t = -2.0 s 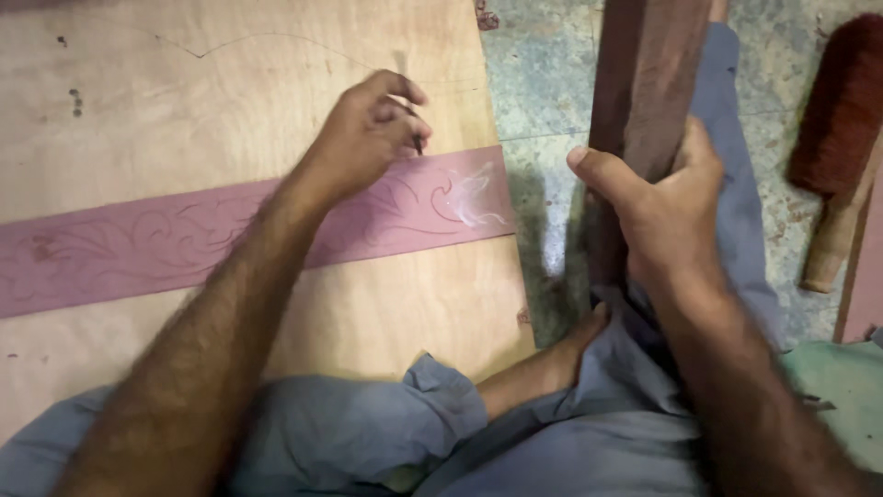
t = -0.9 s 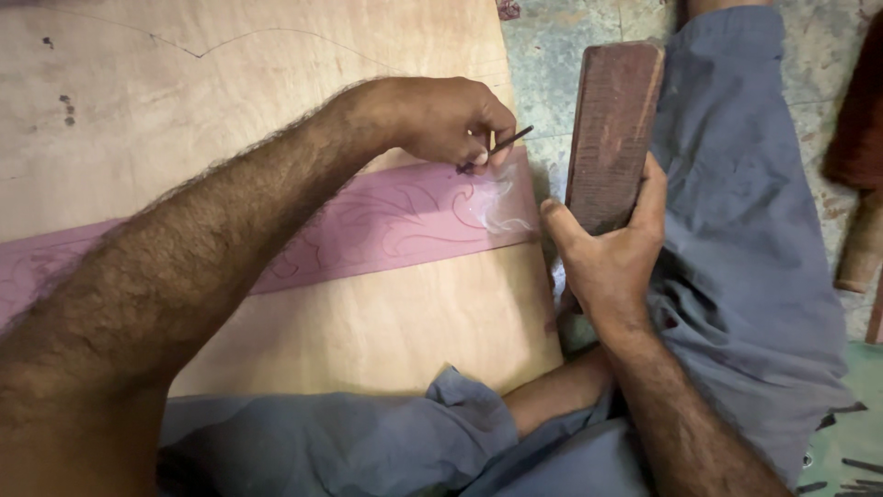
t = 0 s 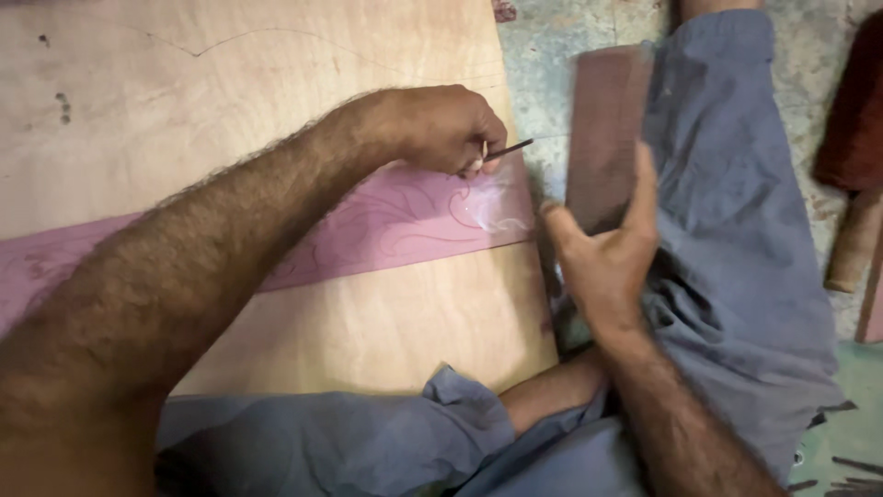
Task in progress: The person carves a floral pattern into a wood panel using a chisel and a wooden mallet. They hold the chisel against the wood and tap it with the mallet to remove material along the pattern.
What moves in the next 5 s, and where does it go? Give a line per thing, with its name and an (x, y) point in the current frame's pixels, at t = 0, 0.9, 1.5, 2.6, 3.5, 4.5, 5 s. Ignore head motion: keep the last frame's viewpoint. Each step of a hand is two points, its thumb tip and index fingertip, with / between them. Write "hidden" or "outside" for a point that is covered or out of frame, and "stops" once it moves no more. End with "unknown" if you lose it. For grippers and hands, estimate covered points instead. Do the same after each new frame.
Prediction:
thin metal chisel: (499, 153) (493, 146) (481, 133) (471, 128) (449, 126) (430, 131) (420, 142)
dark wooden mallet: (604, 166) (571, 159) (581, 138) (564, 109) (541, 82) (500, 69) (483, 72)
left hand: (466, 161)/(485, 172) (463, 160)/(484, 160) (457, 156)/(470, 157) (446, 156)/(455, 154) (432, 154)/(445, 154) (426, 160)/(430, 156) (423, 168)/(429, 166)
right hand: (553, 207)/(624, 130) (552, 198)/(615, 122) (548, 188)/(593, 98) (538, 138)/(581, 49) (519, 134)/(536, 24) (505, 126)/(492, 19) (488, 137)/(479, 36)

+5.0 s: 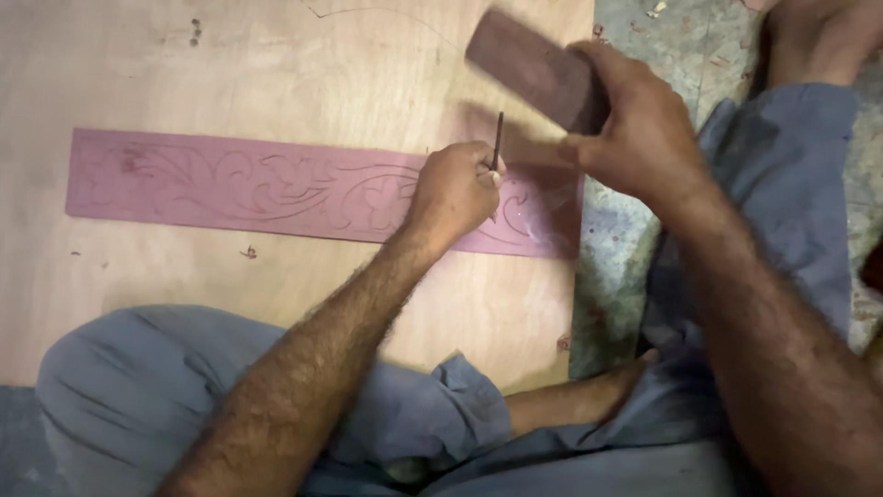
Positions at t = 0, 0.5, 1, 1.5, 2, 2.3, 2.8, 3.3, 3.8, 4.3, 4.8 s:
thin metal chisel: (497, 149) (490, 158) (463, 195) (480, 172) (499, 148) (507, 157) (500, 159) (493, 169) (493, 138) (483, 154) (494, 153)
dark wooden mallet: (577, 94) (554, 97) (633, 81) (718, 75) (602, 87) (585, 94) (578, 96) (575, 95) (608, 97) (628, 81) (610, 75)
left hand: (495, 174)/(500, 173) (490, 180)/(494, 182) (469, 199)/(469, 213) (557, 258)/(559, 263) (495, 160)/(507, 149) (506, 171)/(511, 165) (503, 171)/(504, 167) (498, 177)/(497, 176) (507, 148)/(507, 168) (498, 158)/(490, 149) (506, 157)/(502, 149)
right hand: (568, 156)/(580, 60) (532, 146)/(552, 63) (595, 132)/(620, 45) (675, 72)/(716, 33) (592, 138)/(613, 38) (585, 136)/(575, 47) (564, 138)/(570, 52) (551, 139)/(565, 62) (606, 145)/(611, 58) (611, 133)/(640, 35) (609, 119)/(618, 21)

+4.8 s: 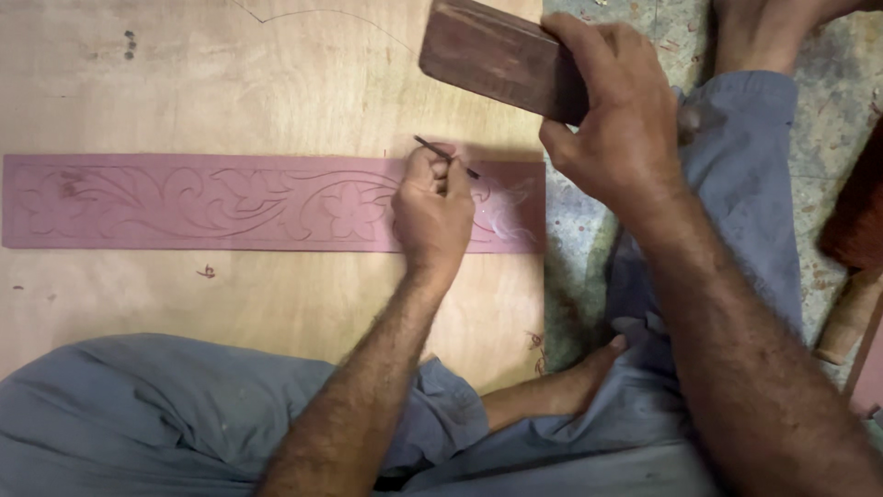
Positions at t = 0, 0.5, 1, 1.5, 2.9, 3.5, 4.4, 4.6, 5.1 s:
thin metal chisel: (447, 156) (459, 156) (470, 154) (473, 148) (483, 161) (433, 155) (446, 165) (450, 164) (454, 159)
dark wooden mallet: (552, 76) (521, 74) (534, 65) (554, 66) (594, 93) (604, 80) (464, 97) (478, 90) (491, 77)
left hand: (459, 160)/(455, 152) (470, 159)/(468, 152) (476, 158)/(477, 152) (486, 160)/(486, 157) (487, 173)/(494, 170) (448, 151)/(434, 142) (462, 162)/(456, 164) (467, 160)/(461, 162) (476, 159)/(472, 160)
right hand: (555, 119)/(555, 23) (517, 91)/(476, 48) (545, 89)/(494, 44) (579, 97)/(533, 38) (590, 143)/(596, 51) (591, 131)/(618, 35) (477, 123)/(425, 91) (476, 113)/(433, 95) (493, 100)/(446, 80)

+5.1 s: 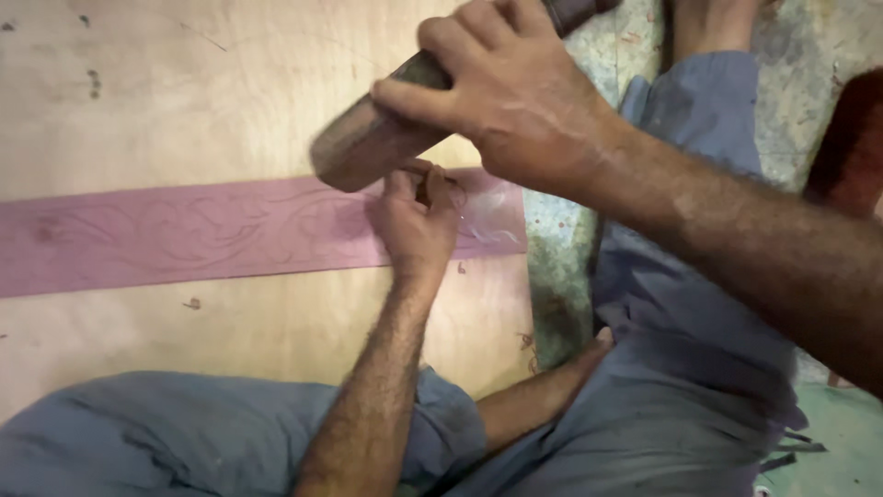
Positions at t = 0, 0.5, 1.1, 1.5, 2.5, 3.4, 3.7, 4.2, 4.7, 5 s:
thin metal chisel: (419, 171) (431, 170) (437, 169) (439, 170) (449, 173) (451, 177) (449, 177) (449, 181) (444, 188) (453, 185)
dark wooden mallet: (441, 88) (477, 74) (465, 70) (499, 73) (514, 77) (480, 74) (481, 81) (477, 94) (463, 104) (478, 112)
left hand: (441, 169)/(437, 171) (452, 171)/(449, 171) (446, 173)/(442, 169) (452, 172)/(449, 166) (458, 172)/(453, 168) (462, 177)/(456, 177) (458, 181)/(452, 179) (459, 186)/(453, 188) (455, 186)/(451, 185) (467, 184)/(462, 190)
right hand: (447, 111)/(396, 94) (481, 94)/(424, 71) (494, 112)/(445, 43) (505, 86)/(448, 57) (537, 100)/(473, 43) (513, 92)/(470, 41) (505, 96)/(469, 35) (497, 110)/(462, 53) (489, 114)/(447, 73) (495, 121)/(452, 70)

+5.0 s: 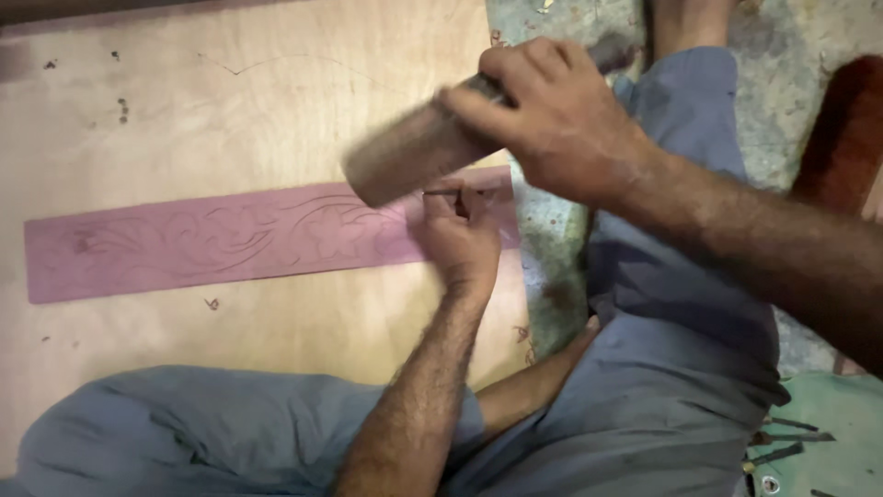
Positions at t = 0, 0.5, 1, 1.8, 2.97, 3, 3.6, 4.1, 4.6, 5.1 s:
thin metal chisel: (453, 192) (461, 198) (468, 201) (453, 196) (410, 183) (410, 183) (418, 177) (428, 173) stops
dark wooden mallet: (472, 121) (464, 138) (467, 148) (584, 115) (595, 114) (585, 118) (414, 105) (412, 109) (423, 106) (431, 114)
left hand: (465, 190)/(461, 196) (469, 190)/(473, 187) (469, 194)/(480, 194) (438, 195)/(436, 182) (428, 182)/(416, 174) (427, 183)/(414, 175) (430, 175)/(423, 175) (437, 178)/(437, 177) (441, 179)/(443, 174) (446, 180)/(445, 180)
right hand: (488, 129)/(445, 84) (497, 138)/(456, 102) (483, 146)/(448, 135) (573, 162)/(588, 92) (555, 148)/(608, 91) (546, 149)/(604, 88) (445, 134)/(394, 44) (433, 144)/(390, 74) (458, 137)/(407, 72) (454, 160)/(408, 88)

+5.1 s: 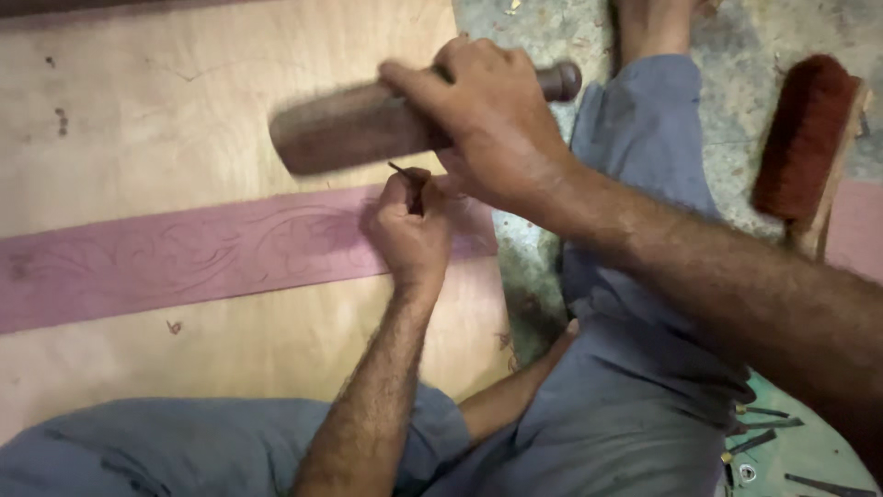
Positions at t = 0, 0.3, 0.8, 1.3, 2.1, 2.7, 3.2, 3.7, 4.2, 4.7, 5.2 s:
thin metal chisel: (415, 182) (420, 187) (423, 188) (430, 194) (427, 200) (401, 195) (409, 195) (422, 198) (431, 198) (439, 203) (439, 223)
dark wooden mallet: (411, 116) (444, 121) (464, 106) (460, 109) (456, 128) (542, 116) (429, 110) (433, 126) (440, 140) (463, 141) (481, 146)
left hand: (433, 182)/(431, 182) (427, 175)/(433, 188) (424, 176)/(425, 173) (426, 179)/(427, 177) (428, 188)/(431, 198) (404, 186)/(408, 182) (415, 187)/(417, 187) (425, 189)/(428, 188) (432, 191)/(441, 202) (441, 199)/(447, 201) (442, 199)/(448, 209)
right hand: (438, 163)/(385, 91) (438, 151)/(402, 94) (466, 105)/(427, 66) (457, 114)/(423, 67) (460, 131)/(407, 105) (514, 164)/(558, 81) (464, 136)/(446, 52) (463, 128)/(424, 93) (457, 135)/(414, 121) (459, 154)/(423, 145) (470, 152)/(426, 158)

